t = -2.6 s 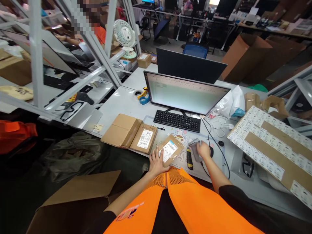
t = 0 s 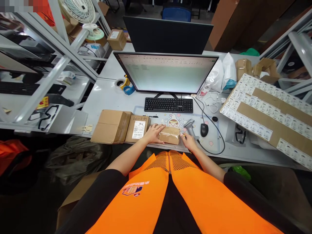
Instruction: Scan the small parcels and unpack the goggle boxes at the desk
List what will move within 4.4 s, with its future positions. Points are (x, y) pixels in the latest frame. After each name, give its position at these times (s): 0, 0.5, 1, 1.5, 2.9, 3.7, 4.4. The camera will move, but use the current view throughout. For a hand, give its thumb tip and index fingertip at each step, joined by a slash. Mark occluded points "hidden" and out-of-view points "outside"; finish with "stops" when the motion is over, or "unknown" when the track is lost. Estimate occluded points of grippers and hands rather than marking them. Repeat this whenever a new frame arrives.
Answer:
taped brown cardboard parcel: (169, 135) (163, 127) (162, 125) (164, 126) (168, 130) (164, 126) (164, 129)
yellow and black utility knife: (184, 138) (187, 147) (181, 126) (181, 142) hidden hidden (187, 141)
left hand: (164, 144)/(165, 126) (165, 136)/(153, 125) (177, 148)/(175, 137) (154, 115)/(155, 114) (160, 132)/(159, 120) (158, 116)/(158, 117) (157, 133)/(159, 133)
right hand: (181, 135)/(182, 140) (183, 136)/(182, 141) (180, 117)/(177, 120) (177, 129)/(177, 134) unknown

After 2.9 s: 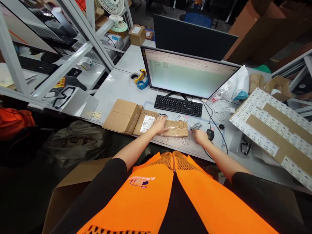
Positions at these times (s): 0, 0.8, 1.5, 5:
left hand: (168, 129)/(167, 118) (168, 114)/(167, 115) (164, 129)/(166, 130) (161, 118)/(164, 123)

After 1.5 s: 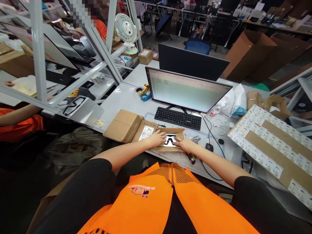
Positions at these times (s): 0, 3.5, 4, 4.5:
left hand: (162, 141)/(164, 142) (159, 129)/(163, 135) (156, 129)/(160, 134) (150, 121)/(158, 127)

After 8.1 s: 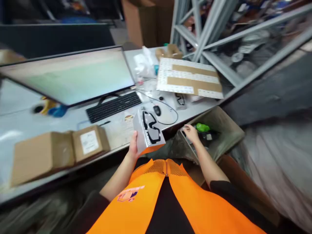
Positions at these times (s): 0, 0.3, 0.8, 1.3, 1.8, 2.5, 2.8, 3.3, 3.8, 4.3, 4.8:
grey and orange goggle box: (149, 132) (131, 136) (122, 125) (121, 125) outside outside outside stops
taped brown cardboard parcel: (41, 156) (41, 156) (41, 156) (41, 156) (41, 156) (41, 156) (41, 156) (37, 155) (110, 125) (127, 130) (127, 133)
grey handheld barcode scanner: (139, 114) (141, 115) (134, 111) (119, 100) (139, 111) (139, 113) (141, 113) (140, 114) (143, 114) (142, 104) (124, 103)
left hand: (137, 131)/(145, 131) (122, 138)/(128, 136) (121, 133)/(109, 124) (120, 134)/(109, 124) outside outside (25, 163)/(22, 162) (43, 153)/(9, 160) (109, 128)/(94, 124) (131, 137)/(133, 129) (126, 147)/(125, 136)
right hand: (185, 128)/(185, 126) (153, 122)/(155, 117) (142, 118)/(145, 114) (130, 108)/(134, 107) (143, 116)/(147, 112) (138, 114)/(143, 108) (126, 114)/(127, 108) (139, 115)/(146, 110) (144, 119)/(147, 113) (144, 109)/(146, 110) (129, 108)/(134, 108)

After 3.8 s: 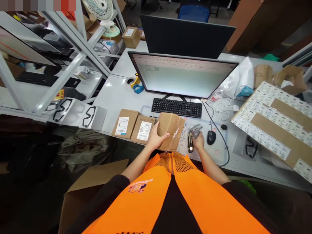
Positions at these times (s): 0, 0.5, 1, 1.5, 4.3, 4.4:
taped brown cardboard parcel: (170, 131) (177, 142) (175, 141) (173, 143) (173, 135) (173, 135)
grey handheld barcode scanner: (196, 131) (206, 126) (196, 122) (187, 129) (198, 130) (198, 130)
left hand: (168, 134)/(159, 120) (177, 152)/(182, 144) (167, 154)/(171, 144) (163, 153)/(168, 148) (169, 144)/(170, 129) (169, 144)/(170, 129)
right hand: (194, 136)/(200, 131) (204, 130)/(205, 132) (196, 129)/(200, 130) (188, 135)/(192, 134) (184, 129)/(180, 127) unknown

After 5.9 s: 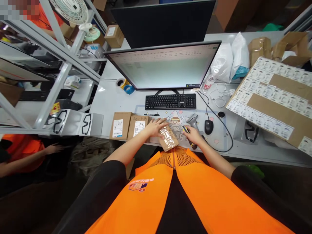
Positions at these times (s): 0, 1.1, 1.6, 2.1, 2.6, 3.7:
taped brown cardboard parcel: (167, 136) (166, 131) stops
yellow and black utility knife: (187, 132) (186, 136) (150, 131) (188, 131) (156, 129) (180, 140)
left hand: (163, 137)/(168, 123) (155, 128)/(154, 123) (154, 136)/(149, 128) (154, 137)/(154, 130) (159, 138)/(163, 134) (166, 139)/(167, 133)
right hand: (182, 132)/(182, 125) (182, 137)/(182, 131) (153, 131)/(153, 129) (190, 133)/(190, 131) (158, 131)/(158, 128) (172, 126)/(171, 121)

